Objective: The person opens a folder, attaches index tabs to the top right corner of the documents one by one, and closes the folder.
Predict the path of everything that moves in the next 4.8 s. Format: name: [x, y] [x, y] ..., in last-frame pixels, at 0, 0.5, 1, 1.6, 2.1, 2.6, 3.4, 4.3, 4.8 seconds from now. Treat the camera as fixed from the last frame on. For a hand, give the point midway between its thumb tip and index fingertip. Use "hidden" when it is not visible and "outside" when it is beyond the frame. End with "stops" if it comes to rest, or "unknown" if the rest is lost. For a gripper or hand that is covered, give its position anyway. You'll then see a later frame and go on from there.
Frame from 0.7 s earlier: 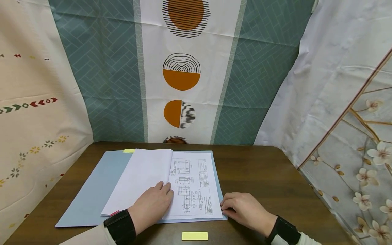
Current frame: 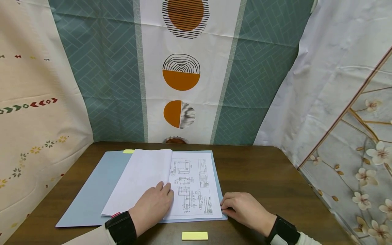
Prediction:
yellow index tab pad: [195, 235] [195, 235] [195, 235] [195, 235] [195, 235] [197, 236] [199, 235] [196, 212] [195, 197]
left hand: [166, 200] [173, 200] [190, 222] [191, 236] [189, 237] [188, 238] [192, 237] [189, 216] [188, 201]
right hand: [221, 214] [221, 214] [221, 214] [222, 215] [221, 214] [221, 214] [221, 214] [222, 207] [209, 197]

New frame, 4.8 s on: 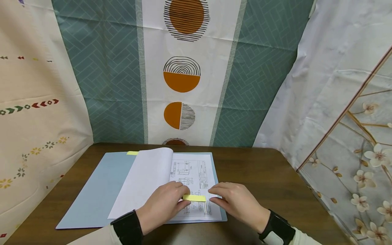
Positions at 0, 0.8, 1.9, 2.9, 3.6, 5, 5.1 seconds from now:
yellow index tab pad: [195, 198] [196, 197] [195, 198] [198, 204] [199, 210] [195, 226] [195, 228]
single yellow index tab: hidden hidden hidden hidden [196, 201] [203, 192] [203, 191]
left hand: [187, 202] [190, 202] [190, 204] [191, 210] [192, 213] [188, 228] [188, 232]
right hand: [208, 199] [201, 202] [200, 201] [202, 198] [202, 198] [211, 192] [211, 193]

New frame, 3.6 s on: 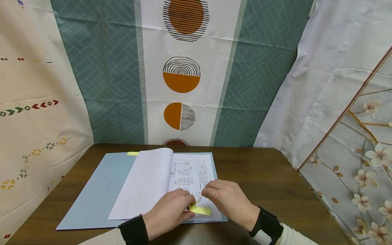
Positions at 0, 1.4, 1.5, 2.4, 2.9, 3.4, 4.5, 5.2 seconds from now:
yellow index tab pad: [200, 210] [196, 226] [196, 229] [196, 238] stops
single yellow index tab: [196, 202] [203, 192] [203, 192] [205, 194] [206, 194] [208, 188] [210, 165] [211, 157]
left hand: [192, 214] [188, 229] [188, 232] [187, 243] [190, 233] [185, 203] [178, 198] [179, 199]
right hand: [202, 199] [212, 193] [212, 193] [213, 195] [214, 194] [216, 190] [217, 165] [216, 155]

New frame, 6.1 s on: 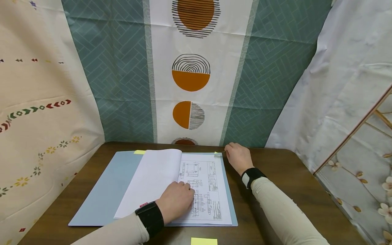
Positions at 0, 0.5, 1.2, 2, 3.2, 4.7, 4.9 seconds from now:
left hand: [188, 200] [188, 199] [189, 200] [189, 200] [189, 199] [213, 173] [215, 170]
right hand: [225, 152] [225, 156] [224, 160] [221, 160] stops

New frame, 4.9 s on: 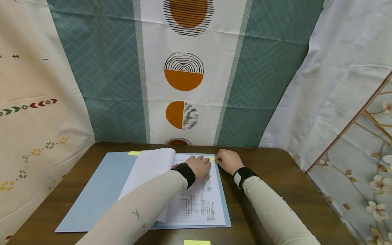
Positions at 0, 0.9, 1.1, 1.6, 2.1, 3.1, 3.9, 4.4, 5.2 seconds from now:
left hand: [208, 171] [209, 166] [208, 166] [212, 169] [206, 165] [193, 182] [194, 214] [194, 221] [193, 224]
right hand: [214, 162] [214, 161] [214, 162] [214, 162] [214, 161] [215, 163] [217, 187] [224, 209] [223, 218]

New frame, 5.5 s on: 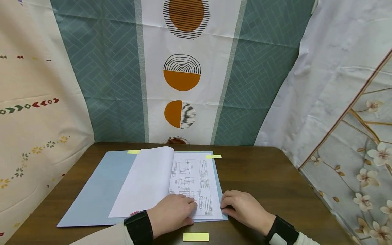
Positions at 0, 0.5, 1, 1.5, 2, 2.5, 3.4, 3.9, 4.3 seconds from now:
white document sheet: [193, 184] [193, 184] [193, 184] [194, 183] [194, 182] [193, 174] [167, 171] [160, 175] [160, 175]
single yellow index tab: [214, 157] [214, 157] [214, 157] [214, 157] [214, 157] [214, 152] [163, 129] [150, 132] [148, 130]
left hand: [192, 219] [192, 219] [194, 217] [193, 215] [194, 207] [187, 195] [149, 197] [141, 196] [144, 196]

